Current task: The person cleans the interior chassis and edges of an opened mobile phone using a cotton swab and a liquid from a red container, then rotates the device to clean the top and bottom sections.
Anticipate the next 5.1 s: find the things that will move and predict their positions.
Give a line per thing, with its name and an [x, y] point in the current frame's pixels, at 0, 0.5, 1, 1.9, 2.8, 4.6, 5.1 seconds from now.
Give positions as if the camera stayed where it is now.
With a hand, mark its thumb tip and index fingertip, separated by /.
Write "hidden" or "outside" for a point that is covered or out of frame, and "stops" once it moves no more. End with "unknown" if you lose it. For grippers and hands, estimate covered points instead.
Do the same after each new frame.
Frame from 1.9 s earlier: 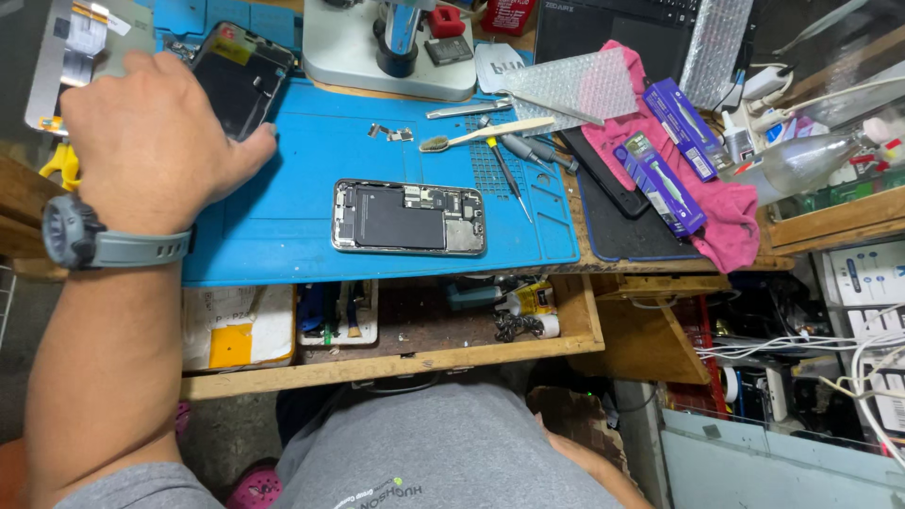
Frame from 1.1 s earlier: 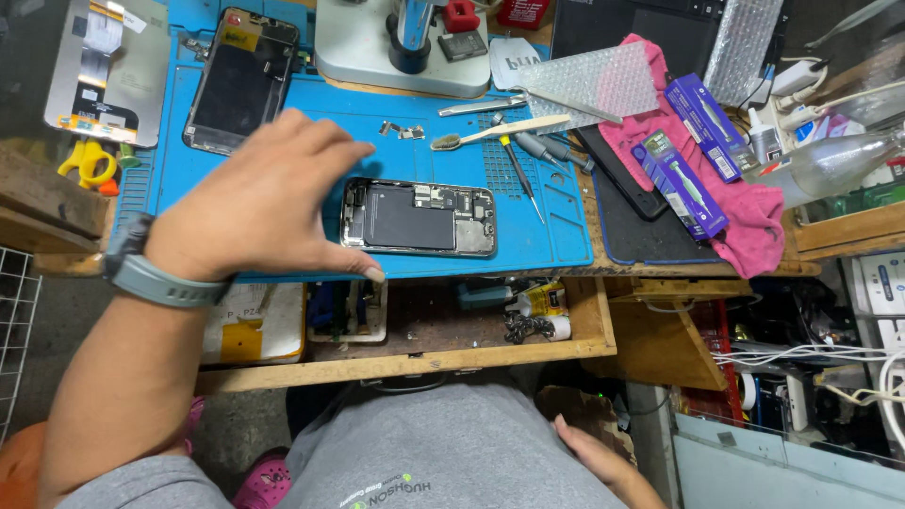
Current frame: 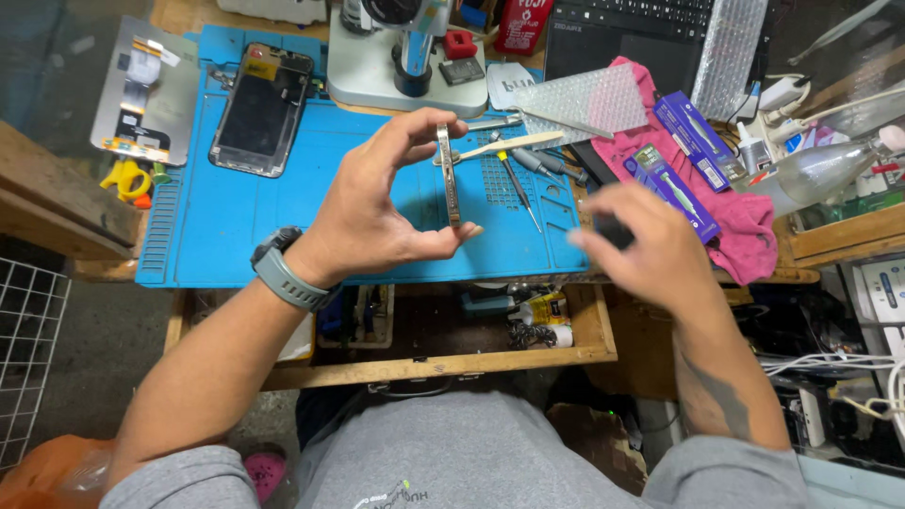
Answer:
opened phone chassis: [448, 178] [465, 205] [474, 228] [436, 203] [431, 189] [396, 207] [396, 207]
cream-colored toothbrush: [501, 146] [502, 144] [503, 133] [524, 190] [603, 168] hidden [642, 213]
red fluid can with white nozzle: [523, 23] [523, 23] [523, 23] [523, 23] [523, 23] hidden [518, 220]
left hand: [473, 233]/[458, 119] [483, 255]/[474, 149] [485, 262]/[484, 171] [466, 218]/[429, 178] [470, 197]/[458, 143] [491, 243]/[463, 143] [514, 242]/[523, 196]
right hand: [577, 245]/[589, 215] [511, 153]/[504, 133] [519, 138]/[525, 126] [480, 203]/[487, 182] [582, 184]/[592, 147] unknown

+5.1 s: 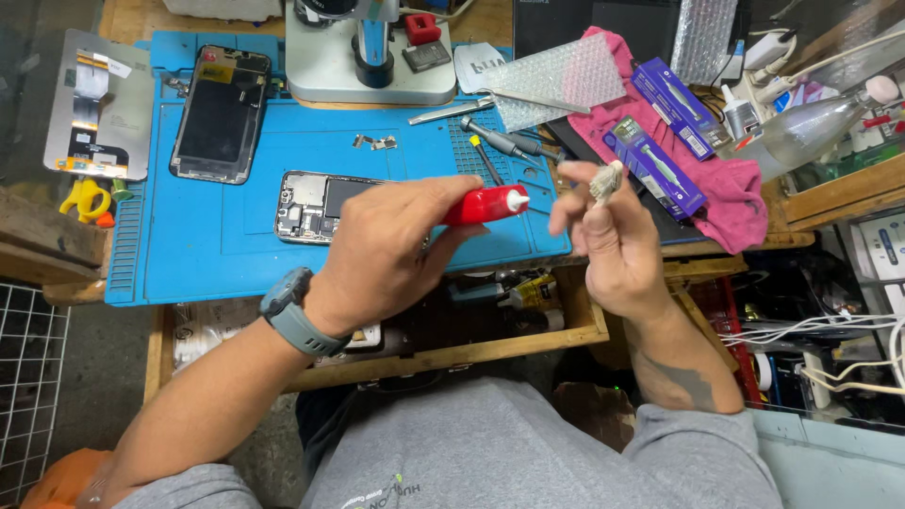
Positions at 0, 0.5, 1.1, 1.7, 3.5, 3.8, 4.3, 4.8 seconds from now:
opened phone chassis: [346, 209] [346, 209] [346, 209] [346, 209] [346, 209] [346, 209] [363, 209] [390, 187]
cream-colored toothbrush: [605, 187] [543, 230] [546, 238] [547, 240] [634, 246] [556, 224] [576, 221] [509, 199]
red fluid can with white nozzle: [475, 206] [467, 166] [472, 158] [476, 154] hidden [472, 15] stops
left hand: [477, 229]/[479, 180] [464, 199]/[494, 160] [475, 206]/[502, 181] [485, 201]/[513, 178] [516, 8]/[497, 1] [489, 180]/[487, 73] [421, 260]/[419, 142] [420, 253]/[405, 129]
right hand: [579, 212]/[562, 172] [541, 257]/[555, 211] [543, 268]/[557, 221] [545, 272]/[557, 223] [626, 259]/[654, 234] [580, 253]/[572, 222] [562, 242]/[568, 207] [529, 211]/[520, 182]

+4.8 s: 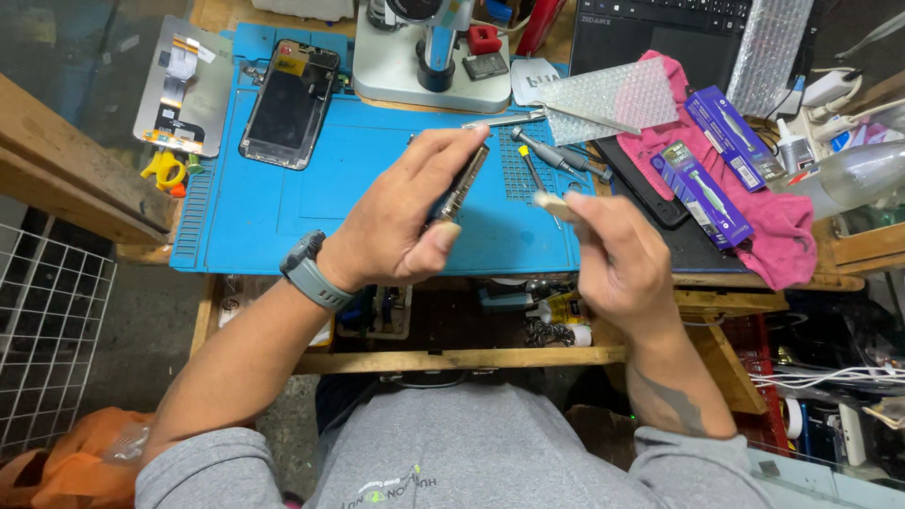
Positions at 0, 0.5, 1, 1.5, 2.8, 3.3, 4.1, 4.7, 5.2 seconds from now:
opened phone chassis: [455, 184] [490, 238] [468, 238] [465, 240] [467, 238] [466, 233] [462, 230] [449, 213] [440, 220]
cream-colored toothbrush: [560, 208] [607, 189] [619, 197] [602, 212] [606, 211] [596, 206] [588, 206] [565, 199] [578, 220]
left hand: [474, 249]/[475, 131] [506, 246]/[526, 192] [512, 260]/[531, 211] [507, 259]/[535, 209] [511, 265]/[526, 221] [518, 260]/[519, 207] [516, 255]/[517, 210] [498, 225]/[503, 191] [490, 226]/[501, 193]
right hand: [578, 222]/[574, 193] [561, 220]/[565, 204] [540, 245]/[565, 229] [535, 239]/[555, 229] [531, 249]/[560, 233] [535, 251]/[548, 239] [535, 261]/[547, 242] [526, 241]/[540, 229] [516, 233]/[529, 228]

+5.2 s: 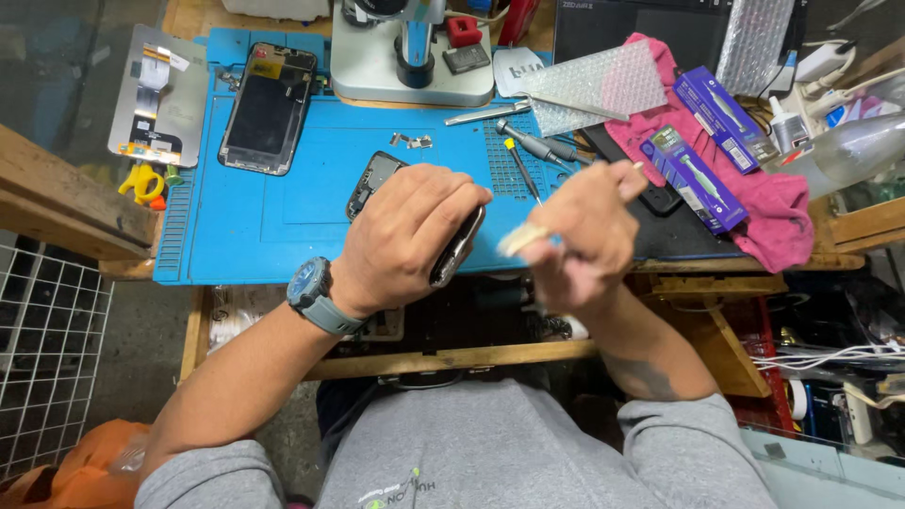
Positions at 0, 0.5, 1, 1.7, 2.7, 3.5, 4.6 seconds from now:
opened phone chassis: [420, 219] [417, 209] [435, 204] [434, 215] [418, 195] [430, 203] [432, 203]
cream-colored toothbrush: [566, 211] [533, 185] [518, 198] [484, 200] [542, 198] [514, 190] [494, 225]
left hand: [476, 220]/[484, 186] [469, 214]/[476, 178] [457, 203]/[465, 157] [456, 217]/[468, 172] [453, 205]/[457, 154] [451, 209]/[460, 164] [456, 210]/[462, 161]
right hand: [501, 227]/[516, 221] [497, 211]/[507, 204] [513, 210]/[509, 180] [514, 214]/[490, 182] [538, 207]/[545, 179] [499, 208]/[472, 168] [495, 243]/[447, 210]

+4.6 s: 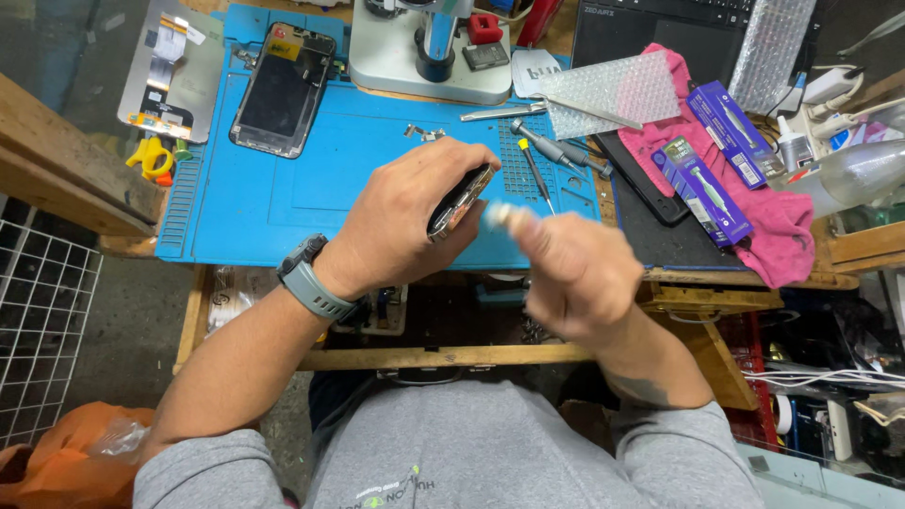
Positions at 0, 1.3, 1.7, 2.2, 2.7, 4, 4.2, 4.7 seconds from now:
opened phone chassis: [458, 201] [450, 203] [456, 205] [451, 220] [451, 233] [454, 226] stops
cream-colored toothbrush: [520, 226] [505, 194] [469, 247] [551, 160] [508, 225] [493, 217] [493, 216] [517, 196]
left hand: [479, 210]/[492, 161] [481, 212]/[488, 160] [480, 217]/[489, 165] [477, 222]/[491, 180] [481, 233]/[494, 198] [481, 229]/[492, 189] stops
right hand: [517, 245]/[479, 208] [527, 225]/[499, 183] [521, 226]/[494, 201] [553, 175]/[546, 143] [527, 248]/[521, 235] [531, 233]/[519, 218] [531, 231]/[520, 217] [537, 225]/[532, 203]

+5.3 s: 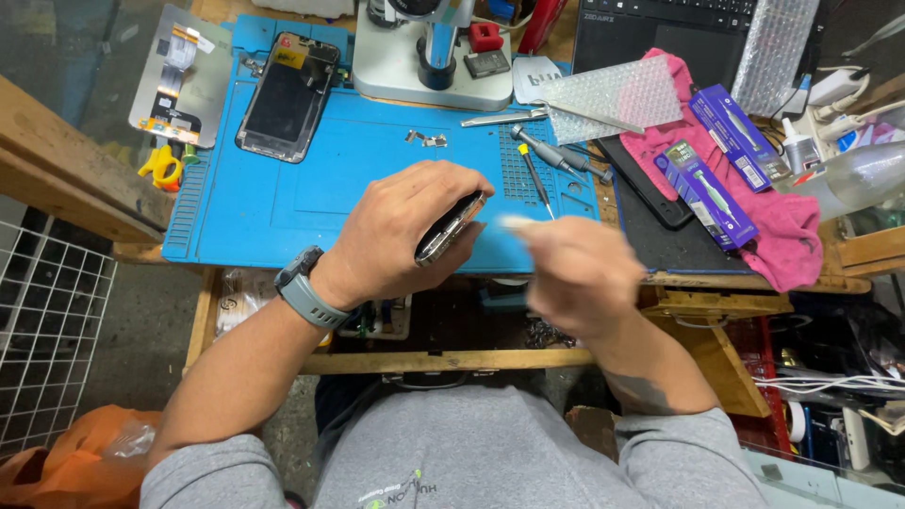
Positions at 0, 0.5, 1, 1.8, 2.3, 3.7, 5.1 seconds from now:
cream-colored toothbrush: [530, 229] [490, 212] [527, 174] [465, 248] [466, 235] [476, 234] [492, 175]
left hand: [476, 228]/[484, 189] [478, 228]/[485, 184] [473, 224]/[483, 179] [472, 220]/[473, 172] stops
right hand: [525, 224]/[514, 208] [528, 232]/[498, 201] [532, 219]/[520, 196] [511, 240]/[484, 220] [508, 245]/[476, 227] [489, 245]/[462, 234] [510, 206]/[492, 177]

